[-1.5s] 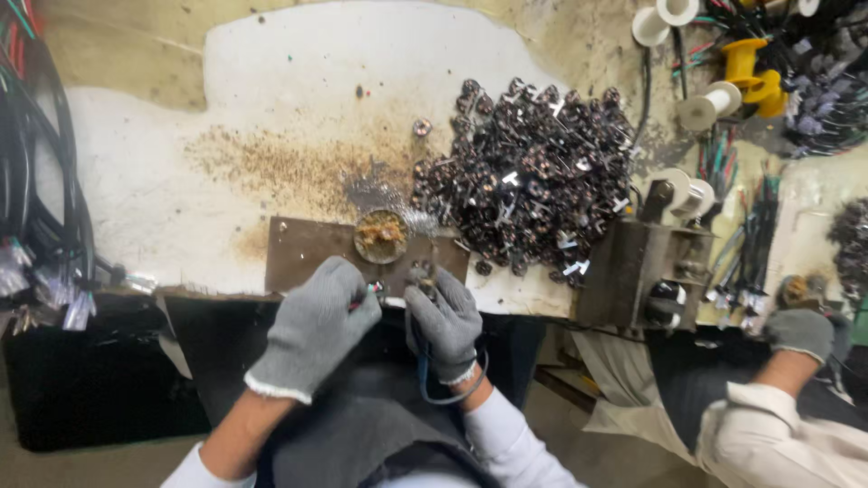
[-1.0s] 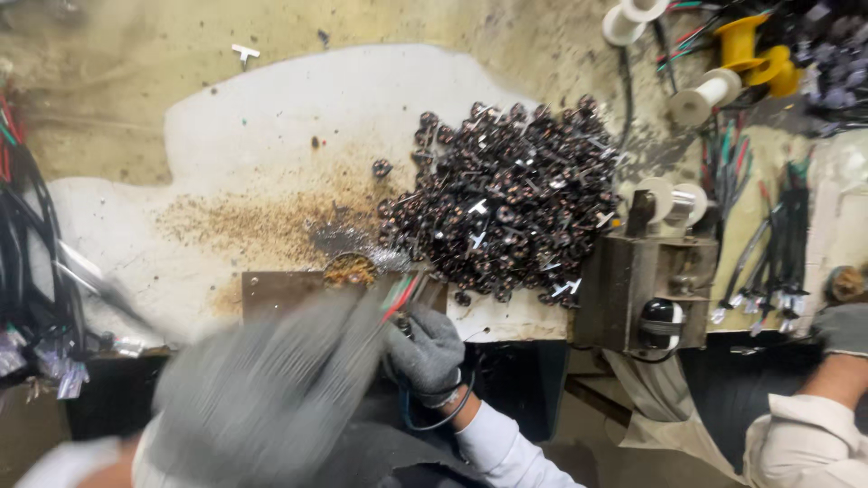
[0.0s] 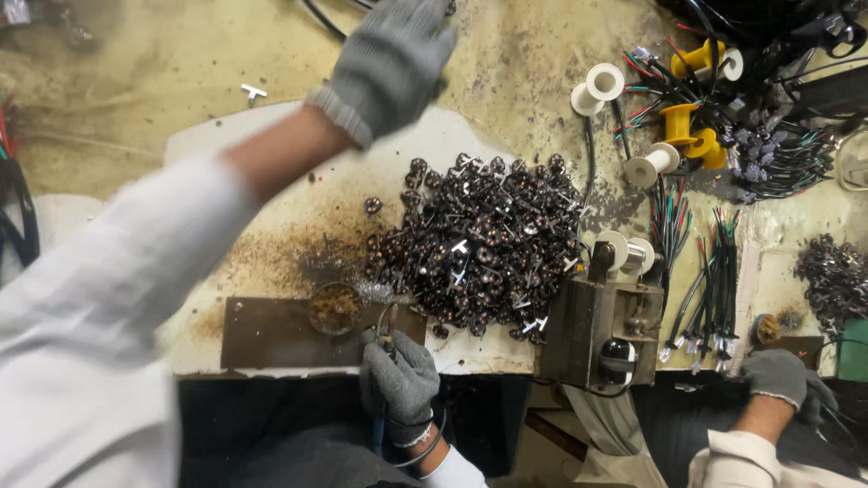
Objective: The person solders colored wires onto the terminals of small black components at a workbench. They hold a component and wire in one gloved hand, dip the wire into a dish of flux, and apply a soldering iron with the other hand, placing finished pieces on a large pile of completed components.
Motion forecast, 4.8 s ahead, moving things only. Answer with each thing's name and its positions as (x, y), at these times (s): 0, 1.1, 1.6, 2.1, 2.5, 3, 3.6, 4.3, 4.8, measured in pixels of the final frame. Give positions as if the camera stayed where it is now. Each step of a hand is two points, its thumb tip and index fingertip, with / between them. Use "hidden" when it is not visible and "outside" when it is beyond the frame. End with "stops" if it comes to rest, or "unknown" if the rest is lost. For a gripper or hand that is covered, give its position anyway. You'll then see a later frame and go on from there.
blue-handled soldering iron: (382, 355) (402, 402) (416, 385) (427, 387) (429, 385) (423, 380) (407, 392) (435, 390) (432, 377)
black cable with colored wires: hidden (345, 411) (333, 405) (327, 410) (329, 413) (325, 410) (335, 409) stops
left hand: (459, 63)/(455, 27) (357, 426)/(358, 396) (348, 406)/(348, 383) (347, 407)/(338, 401) (348, 405)/(349, 391) (334, 379)/(348, 390) (345, 376)/(353, 380) (353, 418)/(336, 406) (353, 404)/(348, 389)
right hand: (368, 352)/(368, 345) (383, 399)/(407, 374) (371, 396)/(398, 349) (382, 394)/(413, 351) (380, 398)/(416, 345) (374, 394)/(410, 341) (361, 416)/(355, 403) (381, 412)/(379, 392) (389, 388)/(429, 341)

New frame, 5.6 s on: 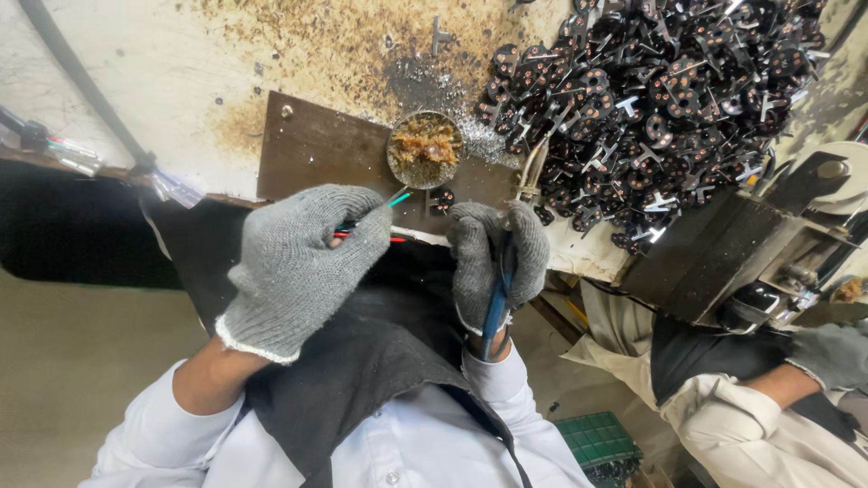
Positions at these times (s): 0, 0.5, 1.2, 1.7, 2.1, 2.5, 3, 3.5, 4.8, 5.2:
blue-handled soldering iron: (509, 247) (498, 247) (490, 273) (472, 301) (470, 295) (481, 292) (485, 295) (474, 294) (542, 269) (525, 260)
black cable with colored wires: (342, 232) (344, 179) (362, 241) (381, 243) (375, 242) (374, 243) (380, 246) (378, 244) (376, 232) (362, 224)
small round black component: (441, 201) (441, 201) (419, 213) (407, 220) (407, 215) (405, 216) (410, 218) (408, 215) (409, 207) (395, 192)
left hand: (383, 219)/(375, 202) (397, 176)/(379, 178) (394, 230)/(390, 215) (396, 247)/(389, 230) (402, 239)/(392, 223) (406, 234)/(392, 223) (406, 240)/(393, 229) (403, 240)/(390, 233) (404, 225)/(388, 220) (388, 205)/(378, 203)
right hand: (469, 226)/(521, 210) (459, 230)/(500, 221) (502, 255)/(496, 236) (454, 314)/(460, 281) (449, 288)/(454, 262) (457, 274)/(459, 261) (457, 286)/(472, 265) (450, 294)/(462, 259) (510, 240)/(517, 227) (500, 233)/(507, 217)

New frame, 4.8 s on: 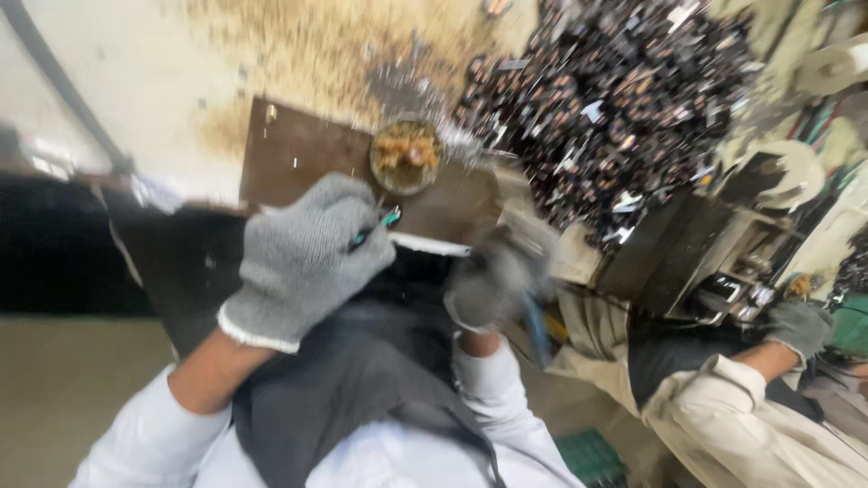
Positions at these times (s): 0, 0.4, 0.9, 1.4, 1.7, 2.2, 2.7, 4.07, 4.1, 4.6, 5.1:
blue-handled soldering iron: (519, 271) (503, 266) (504, 320) (460, 294) (480, 279) (480, 278) (467, 277) (422, 260) (423, 260) (428, 254) (423, 261)
black cable with colored wires: (358, 239) (344, 231) (294, 261) (366, 277) (364, 302) (362, 295) (349, 297) (340, 237) (339, 229) (355, 215) (360, 235)
small round black component: (389, 214) (374, 199) (341, 218) (400, 245) hidden hidden hidden (405, 246) (405, 243) (405, 239) (379, 217)
left hand: (385, 231)/(369, 226) (369, 212)/(359, 210) (342, 235)/(320, 220) (397, 288)/(394, 260) (401, 308)/(399, 297) (403, 294)/(398, 278) (393, 289)/(390, 274) (371, 212)/(356, 209) (370, 203)/(353, 203) (385, 207)/(363, 205) (371, 236)/(360, 229)
right hand: (488, 244)/(494, 233) (478, 240)/(484, 224) (487, 308)/(522, 266) (434, 306)/(457, 288) (434, 310)/(482, 281) (419, 295)/(476, 261) (418, 296)/(468, 264) (369, 248)/(400, 231) (367, 247)/(398, 234) (371, 244)/(403, 229) (385, 236)/(403, 241)

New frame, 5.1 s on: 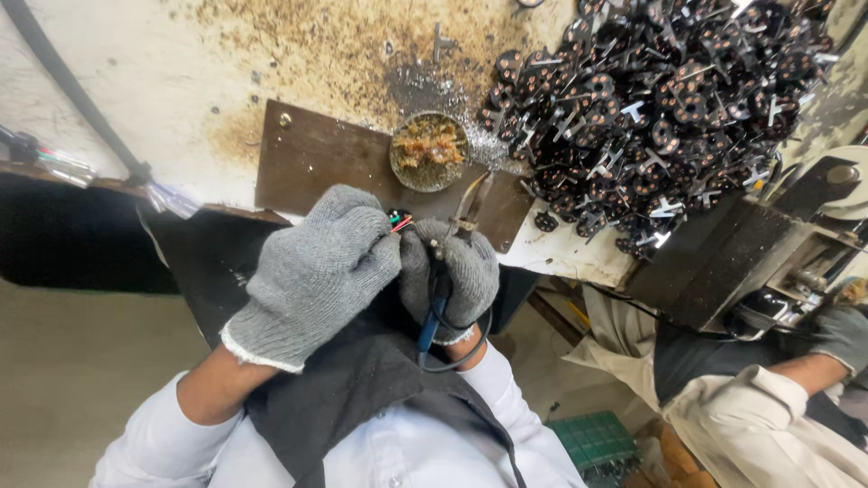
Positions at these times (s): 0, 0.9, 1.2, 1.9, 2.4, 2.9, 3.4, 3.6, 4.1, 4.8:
blue-handled soldering iron: (445, 264) (492, 280) (472, 294) (517, 255) (462, 301) (503, 281) (490, 290) (464, 303) (485, 293) (617, 332)
left hand: (391, 239)/(380, 231) (404, 239)/(386, 231) (409, 242)/(389, 231) (406, 236)/(388, 231) (407, 242)/(388, 230) (409, 243)/(385, 234) (409, 238)/(386, 232) (409, 238)/(386, 235) (405, 238)/(389, 228) (409, 232)/(393, 228)
right hand: (406, 237)/(424, 244) (469, 260)/(473, 247) (458, 291)/(463, 264) (494, 245)/(473, 238) (450, 281)/(450, 261) (474, 280)/(474, 256) (455, 280)/(461, 255) (438, 307)/(446, 271) (454, 286)/(456, 261) (586, 333)/(607, 303)

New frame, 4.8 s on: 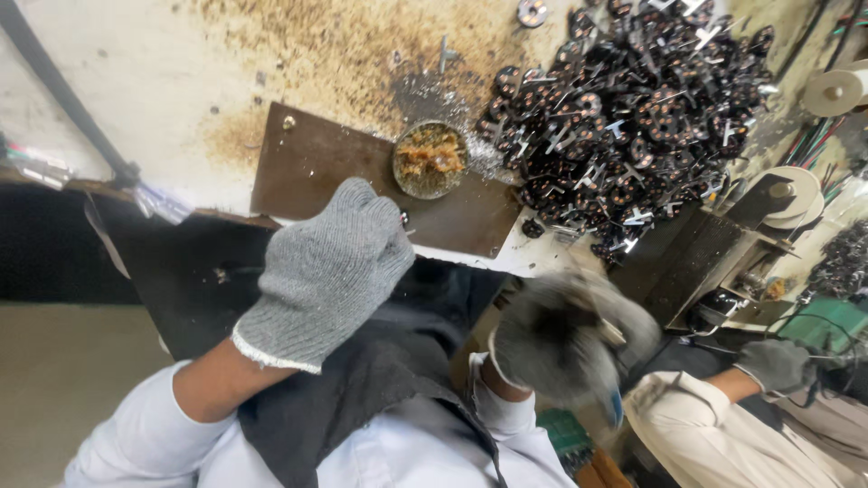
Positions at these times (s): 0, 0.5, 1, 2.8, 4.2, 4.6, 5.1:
blue-handled soldering iron: (599, 332) (514, 291) (513, 221) (405, 194) (416, 175) (407, 167) (428, 226)
black cable with colored wires: (387, 240) (390, 250) (376, 233) outside outside outside outside
small round black component: (403, 218) (402, 239) (394, 210) outside outside outside outside
left hand: (400, 238)/(385, 234) (405, 257)/(390, 251) (398, 228)/(379, 230) outside outside outside (194, 22)/outside
right hand: (571, 334)/(589, 306) (499, 277)/(520, 258) (520, 180)/(547, 162) (742, 285)/(753, 273) (790, 317)/(771, 321) (767, 318)/(762, 320) (417, 217)/(447, 207)

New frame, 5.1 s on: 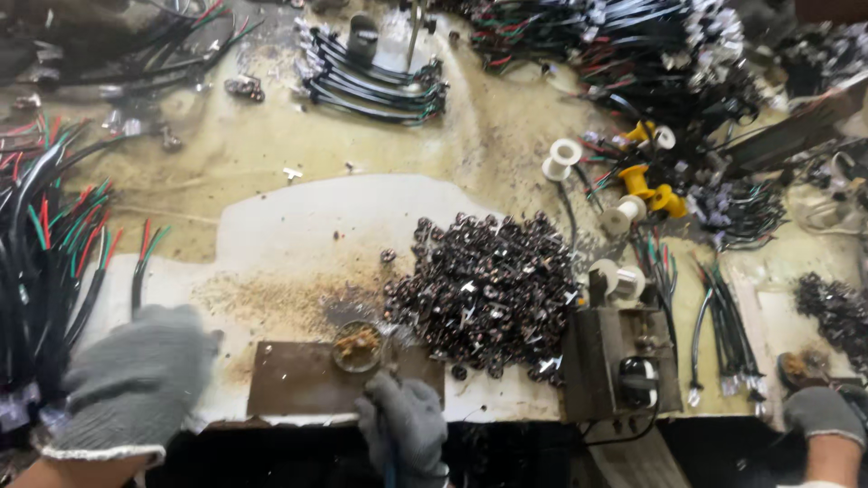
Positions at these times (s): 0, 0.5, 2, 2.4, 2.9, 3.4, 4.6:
blue-handled soldering iron: (387, 413) (444, 417) (436, 446) (434, 445) (448, 434) (435, 430) (437, 474)
black cable with colored wires: (137, 298) (151, 329) (330, 466) (332, 456) (301, 386) (332, 370) (319, 412)
small round black component: hidden (365, 389) (365, 389) (365, 389) (365, 389) (365, 389) (362, 414)
left hand: (226, 336)/(187, 339) (176, 335)/(140, 329) (371, 476)/(364, 467) (367, 476)/(362, 458) (335, 402)/(327, 400) (361, 389)/(345, 390) (361, 443)/(344, 429)
right hand: (379, 411)/(393, 392) (432, 399)/(446, 384) (394, 471)/(419, 416) (394, 469)/(420, 416) (410, 429)/(433, 399) (404, 411)/(407, 408) (415, 474)/(422, 452)

